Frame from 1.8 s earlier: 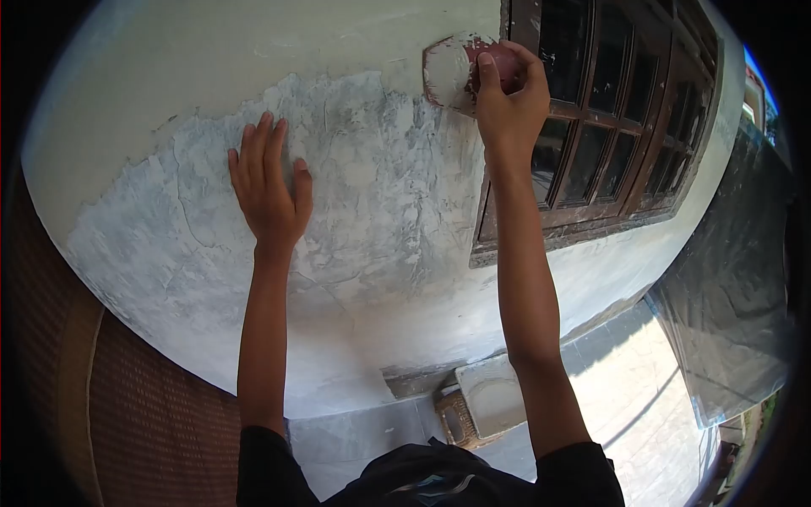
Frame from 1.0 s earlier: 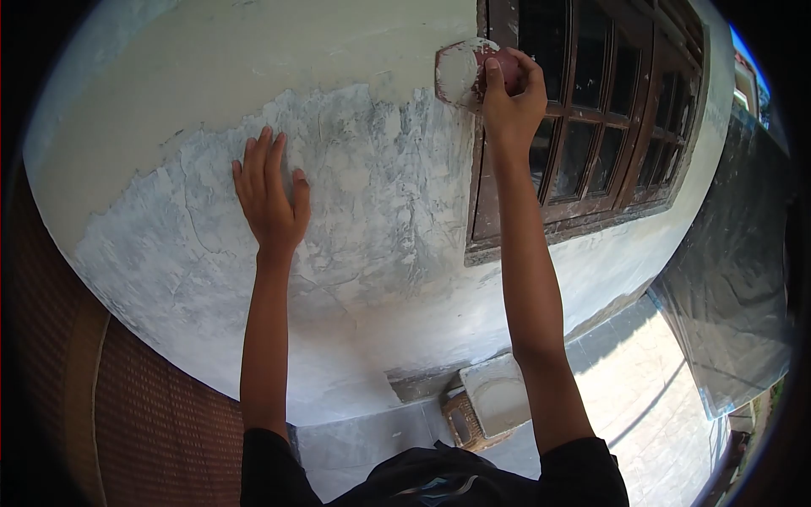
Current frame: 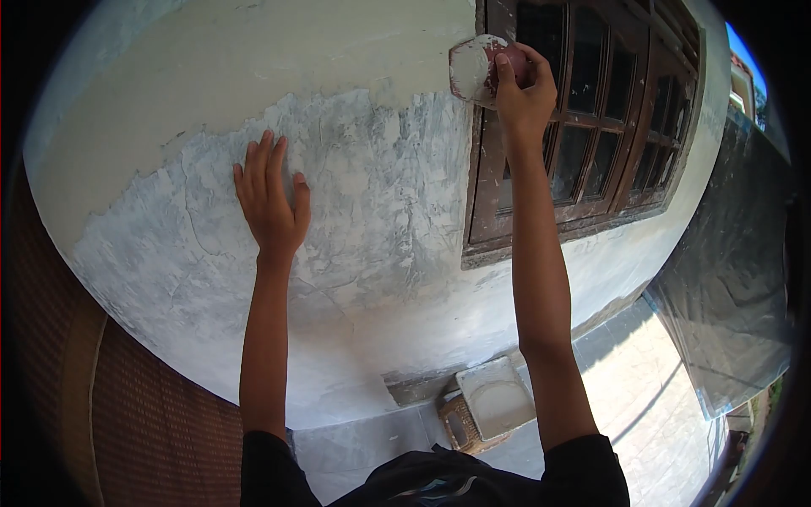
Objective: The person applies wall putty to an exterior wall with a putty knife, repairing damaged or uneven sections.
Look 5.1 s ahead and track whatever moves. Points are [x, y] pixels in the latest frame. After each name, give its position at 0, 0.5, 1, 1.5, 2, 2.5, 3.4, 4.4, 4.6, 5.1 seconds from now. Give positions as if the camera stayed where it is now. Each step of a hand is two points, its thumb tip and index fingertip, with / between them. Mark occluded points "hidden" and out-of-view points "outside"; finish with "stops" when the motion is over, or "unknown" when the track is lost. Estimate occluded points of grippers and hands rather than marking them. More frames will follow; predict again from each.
red putty scraper: [488, 68] [481, 61] [484, 41] [478, 49] [475, 52] [492, 59] [482, 67] [529, 164] [556, 209] [553, 358]
right hand: [498, 59]/[514, 48] [490, 46]/[505, 31] [488, 27]/[497, 9] [486, 31]/[492, 13] [485, 32]/[493, 15] [504, 45]/[516, 35] [492, 54]/[506, 44] [545, 157]/[546, 148] [572, 203]/[570, 196] [561, 355]/[562, 351]

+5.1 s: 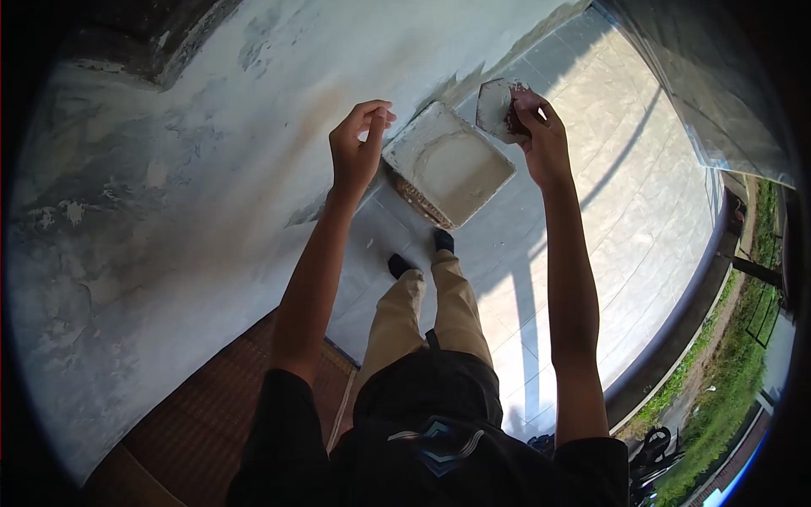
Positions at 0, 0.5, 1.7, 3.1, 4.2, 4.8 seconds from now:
red putty scraper: [506, 110] [453, 180] [441, 188] [466, 107] hidden hidden
left hand: [382, 109]/[388, 107] [412, 175]/[410, 171] [414, 188]/[407, 174] [307, 121]/[311, 103] unknown
right hand: [520, 104]/[518, 94] [456, 177]/[462, 167] [443, 188]/[444, 178] [476, 97]/[465, 86] unknown

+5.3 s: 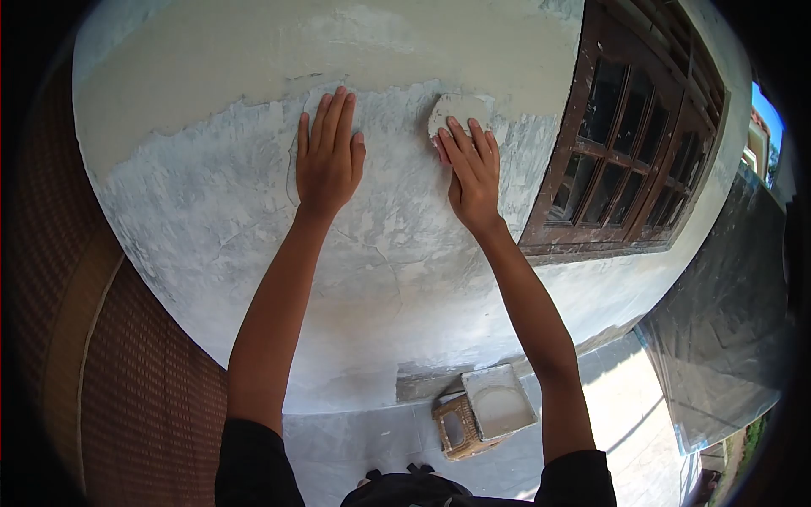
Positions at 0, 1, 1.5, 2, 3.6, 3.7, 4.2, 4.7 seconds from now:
red putty scraper: [459, 124] [446, 128] [447, 138] [457, 177] [458, 136] [457, 143] [455, 123] [463, 127]
right hand: [456, 157]/[442, 132] [453, 162]/[429, 135] [452, 166]/[430, 141] [451, 206]/[441, 182] [457, 171]/[440, 140] [455, 178]/[439, 148] [453, 162]/[437, 129] [456, 171]/[440, 139]

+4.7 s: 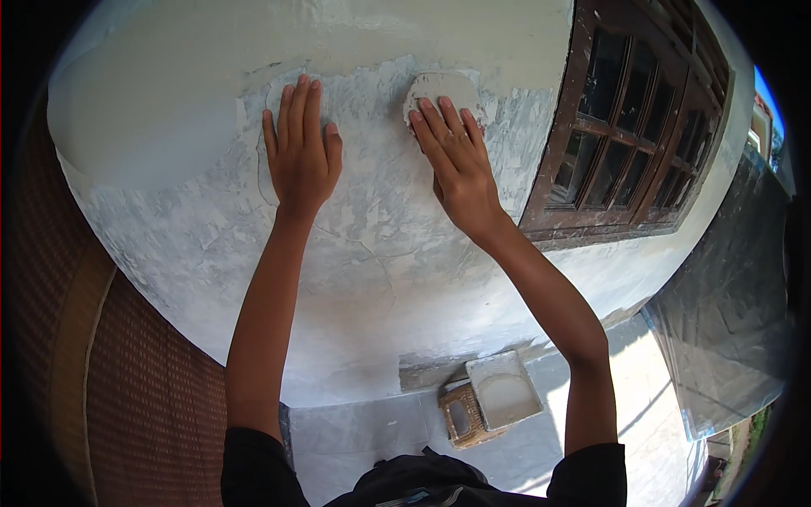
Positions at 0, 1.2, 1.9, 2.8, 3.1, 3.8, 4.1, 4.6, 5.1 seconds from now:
red putty scraper: [442, 105] [480, 81] [494, 82] [511, 82] [511, 80] [453, 51] [442, 32] [447, 26] [452, 34]
right hand: [438, 156]/[416, 121] [481, 76]/[494, 54] [500, 76]/[517, 60] [517, 74]/[531, 58] [520, 71]/[533, 57] [449, 45]/[440, 26] [435, 25]/[421, 12] [438, 23]/[423, 10] [446, 28]/[432, 18]

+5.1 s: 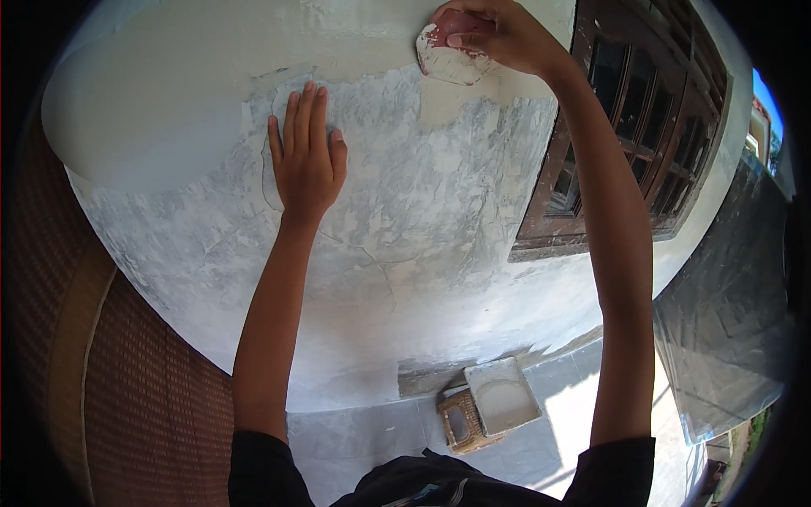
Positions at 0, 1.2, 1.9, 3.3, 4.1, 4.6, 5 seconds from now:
red putty scraper: [456, 44] [488, 47] [515, 57] [511, 73] [543, 67] [525, 90] [530, 95]
right hand: [450, 37]/[437, 27] [482, 38]/[476, 26] [513, 50]/[517, 31] [519, 65]/[525, 49] [548, 59]/[553, 45] [537, 82]/[545, 70] [543, 88]/[554, 80]

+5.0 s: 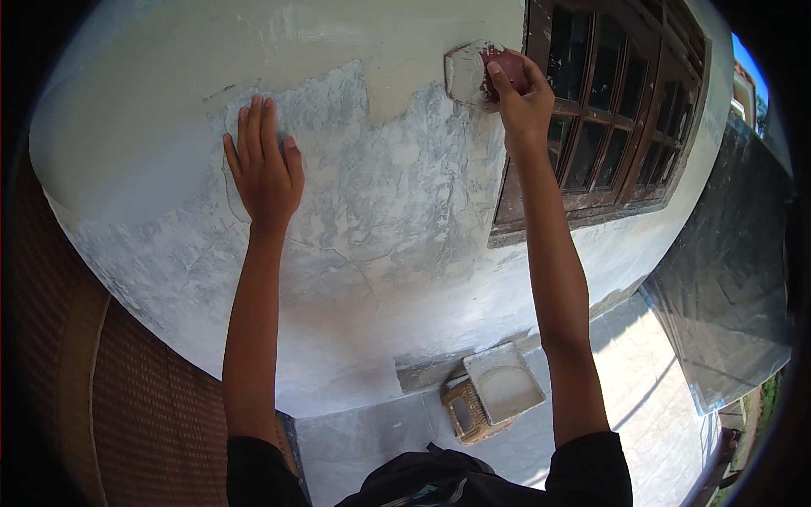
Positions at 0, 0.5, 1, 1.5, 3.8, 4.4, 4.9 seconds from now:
red putty scraper: [484, 74] [451, 47] [435, 35] [436, 24] [427, 42] [381, 39] [408, 28]
right hand: [496, 65]/[509, 55] [453, 39]/[459, 20] [435, 23]/[427, 11] [431, 19]/[418, 9] [426, 30]/[419, 17] [372, 28]/[360, 19] [402, 20]/[392, 9]

